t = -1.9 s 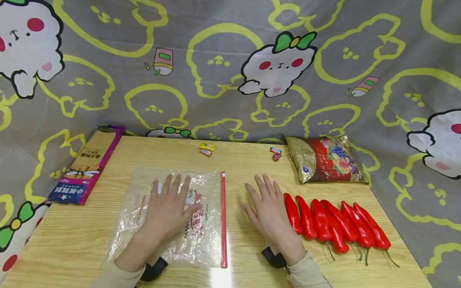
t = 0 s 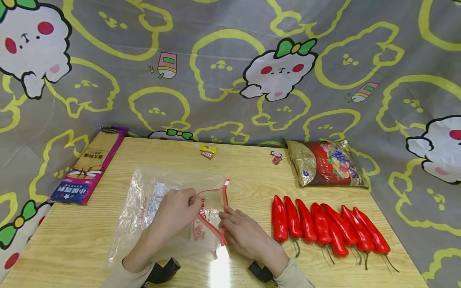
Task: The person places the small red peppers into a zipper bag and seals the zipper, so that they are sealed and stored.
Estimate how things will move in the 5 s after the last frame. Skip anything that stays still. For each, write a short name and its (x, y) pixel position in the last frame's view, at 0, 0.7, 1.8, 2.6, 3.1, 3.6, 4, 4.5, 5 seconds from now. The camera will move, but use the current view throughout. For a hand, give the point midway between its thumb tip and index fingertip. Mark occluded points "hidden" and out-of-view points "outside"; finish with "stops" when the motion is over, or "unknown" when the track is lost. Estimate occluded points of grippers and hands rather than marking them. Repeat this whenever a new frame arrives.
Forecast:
clear zipper bag with red seal: (169, 216) (166, 220) (160, 220) (161, 221) (161, 221) (158, 221) stops
red pepper: (279, 218) (279, 218) (267, 220) (208, 217) (202, 215) hidden hidden hidden hidden
right hand: (230, 228) (250, 214) (281, 222) (228, 212) (215, 212) (208, 209) (210, 209) (261, 206) (301, 222)

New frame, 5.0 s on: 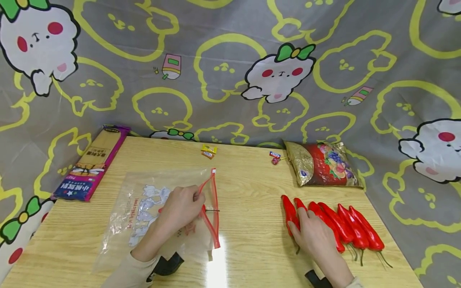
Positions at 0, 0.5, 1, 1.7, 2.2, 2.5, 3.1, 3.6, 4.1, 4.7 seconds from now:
red pepper: (290, 214) (286, 214) (279, 206) (219, 221) (200, 225) (195, 227) (192, 229) stops
red pepper: (300, 207) (300, 207) (300, 207) (300, 207) (300, 207) (300, 207) (300, 207) (300, 212) (300, 215) (272, 202)
right hand: (300, 219) (295, 223) (293, 216) (238, 223) (219, 226) (212, 226) (221, 219) (298, 210) (309, 222) (286, 205)

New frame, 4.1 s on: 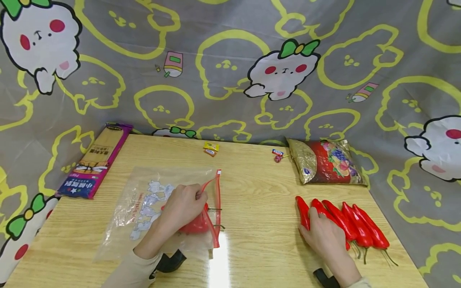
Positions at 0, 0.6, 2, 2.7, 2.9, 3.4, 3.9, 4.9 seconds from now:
red pepper: (303, 214) (275, 201) hidden hidden hidden hidden hidden hidden
red pepper: (318, 208) (318, 208) (318, 208) (318, 208) (318, 208) (321, 219) (316, 217) (220, 212)
right hand: (312, 220) (289, 203) (214, 198) (257, 201) (294, 206) (328, 225) (325, 225) (230, 211)

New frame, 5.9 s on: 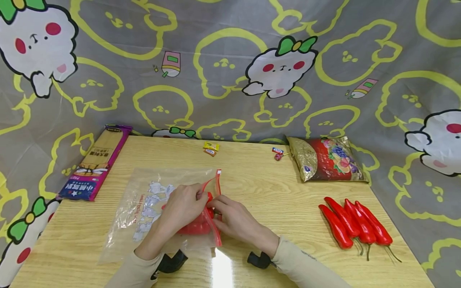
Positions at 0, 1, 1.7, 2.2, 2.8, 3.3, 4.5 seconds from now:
red pepper: (337, 227) (328, 219) (322, 213) (262, 200) (221, 200) (212, 199) (207, 200)
right hand: (216, 212) (336, 219) (332, 217) (273, 200) (235, 199) (222, 198) (270, 200)

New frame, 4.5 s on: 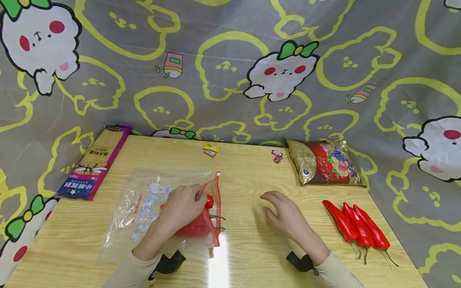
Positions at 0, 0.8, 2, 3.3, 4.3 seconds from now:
red pepper: (343, 222) (336, 214) (243, 197) (196, 185) (193, 185)
right hand: (270, 202) (346, 219) (256, 199) (223, 192) (294, 196)

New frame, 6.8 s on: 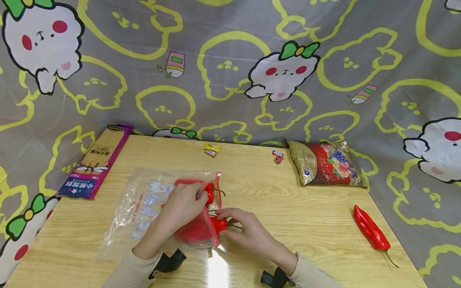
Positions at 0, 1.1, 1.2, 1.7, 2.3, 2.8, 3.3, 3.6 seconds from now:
red pepper: (205, 228) (188, 236) stops
red pepper: (372, 228) (372, 228) (372, 228) (372, 228) (364, 221) (328, 204) (248, 209) (227, 217)
right hand: (226, 226) (230, 222) (244, 216) (339, 205) (373, 224) (333, 206) (261, 212) (244, 217)

